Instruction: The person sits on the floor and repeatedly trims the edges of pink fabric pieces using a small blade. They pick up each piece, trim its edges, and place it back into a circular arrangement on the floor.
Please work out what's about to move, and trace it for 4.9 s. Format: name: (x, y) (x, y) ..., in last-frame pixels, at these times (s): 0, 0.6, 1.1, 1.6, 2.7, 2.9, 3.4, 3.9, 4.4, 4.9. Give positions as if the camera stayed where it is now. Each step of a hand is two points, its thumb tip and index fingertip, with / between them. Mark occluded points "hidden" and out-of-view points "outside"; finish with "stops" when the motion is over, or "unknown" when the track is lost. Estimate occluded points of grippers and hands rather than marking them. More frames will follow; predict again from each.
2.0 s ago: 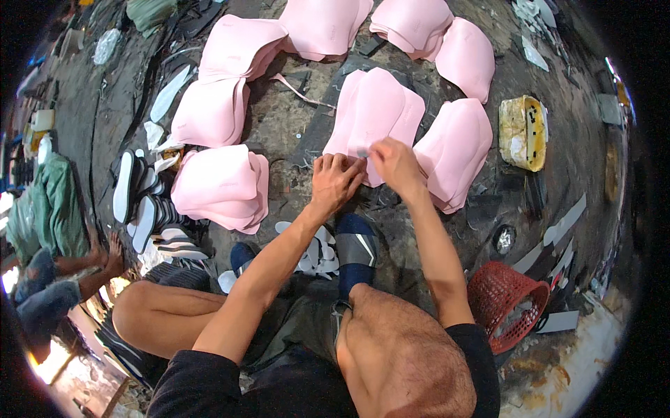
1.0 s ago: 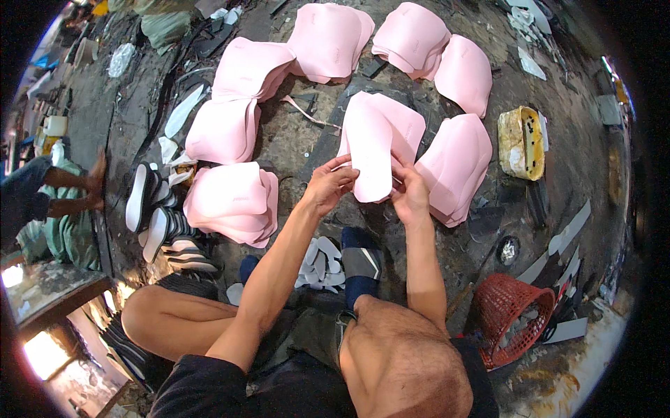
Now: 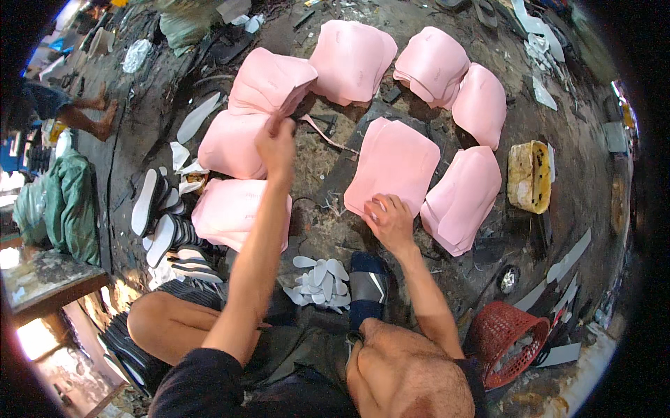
small grey blade: hidden hidden (297, 240) (297, 242) (447, 196) (451, 204) (363, 227) (351, 179) hidden hidden
pink fabric sheet: (395, 167) (415, 155) (478, 105) hidden hidden hidden hidden hidden hidden hidden
white insole-shaped piece: hidden hidden (519, 216) (505, 197) hidden hidden hidden hidden hidden hidden
pink fabric sheet: hidden (386, 170) (386, 170) (386, 170) (386, 170) (386, 170) (386, 170) (386, 170) (391, 155) (390, 154)
left hand: (290, 121)/(281, 112) (362, 229)/(362, 205) (299, 265)/(303, 246) (295, 256)/(292, 246) (444, 202)/(446, 195) (451, 205)/(451, 196) (355, 235)/(351, 223) (349, 195)/(346, 183) (364, 198)/(358, 192) (362, 197)/(365, 186)
right hand: (371, 214)/(372, 204) (442, 144)/(446, 132) (454, 144)/(452, 140) (508, 226)/(526, 228) (457, 244)/(459, 237) (502, 277)/(506, 273) (375, 218)/(375, 217) (390, 175)/(393, 173) (384, 205)/(381, 193) (383, 196)/(383, 185)

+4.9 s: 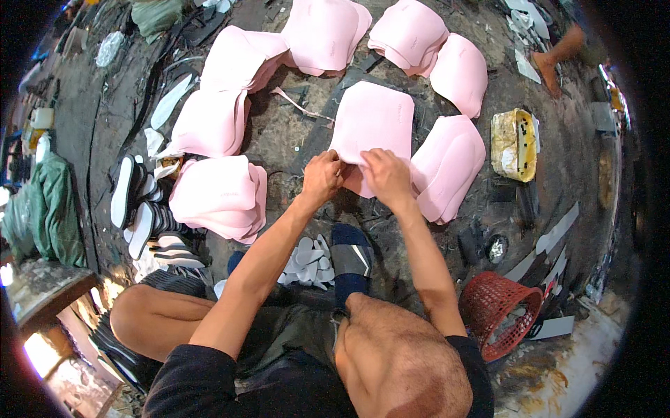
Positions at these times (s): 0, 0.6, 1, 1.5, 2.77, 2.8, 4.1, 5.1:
small grey blade: hidden hidden hidden (314, 254) (352, 158) (352, 156) hidden hidden
pink fabric sheet: (374, 125) (372, 128) (371, 138) (396, 116) hidden hidden hidden hidden
pink fabric sheet: hidden hidden hidden (374, 132) (374, 132) (374, 132) (378, 132) (327, 30)
pink sheet with stained white backing: hidden hidden hidden hidden hidden hidden (353, 182) (366, 140)
left hand: (346, 170)/(349, 158) (351, 185)/(350, 178) (345, 186)/(343, 164) (309, 261)/(306, 253) (343, 177)/(346, 161) (343, 176)/(348, 160) (347, 184)/(308, 174) (327, 158)/(324, 147)
right hand: (368, 167)/(368, 156) (363, 174)/(364, 169) (389, 94)/(397, 79) (461, 106)/(474, 90) (370, 158)/(369, 150) (373, 154)/(373, 147) (415, 130)/(421, 108) (360, 147)/(362, 141)

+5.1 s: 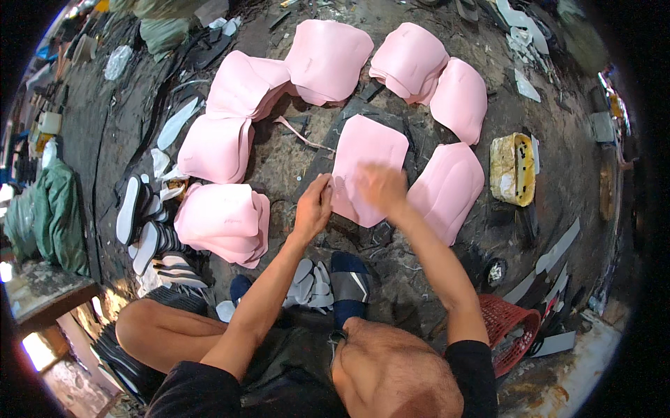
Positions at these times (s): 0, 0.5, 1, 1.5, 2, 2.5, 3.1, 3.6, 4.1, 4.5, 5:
pink sheet with stained white backing: (367, 169) (366, 173) (362, 179) (362, 178) (366, 177) (346, 228) (466, 354) (371, 174) (363, 176) stops
left hand: (329, 187)/(327, 176) (339, 163)/(338, 151) (351, 132)/(348, 112) (346, 135)/(347, 123) (373, 156)/(357, 117) (373, 162)/(380, 136) (358, 170)/(372, 139) (334, 151)/(337, 165) (371, 223)/(375, 199) (372, 225)/(377, 198) unknown
right hand: (362, 176)/(364, 170) (372, 134)/(380, 122) (363, 140)/(373, 128) (365, 142)/(371, 131) (400, 147)/(402, 141) (349, 268)/(353, 265) (467, 352)/(473, 351) (356, 233)/(355, 224) (394, 171)/(396, 169) (424, 153)/(422, 145) (386, 170)/(384, 145)

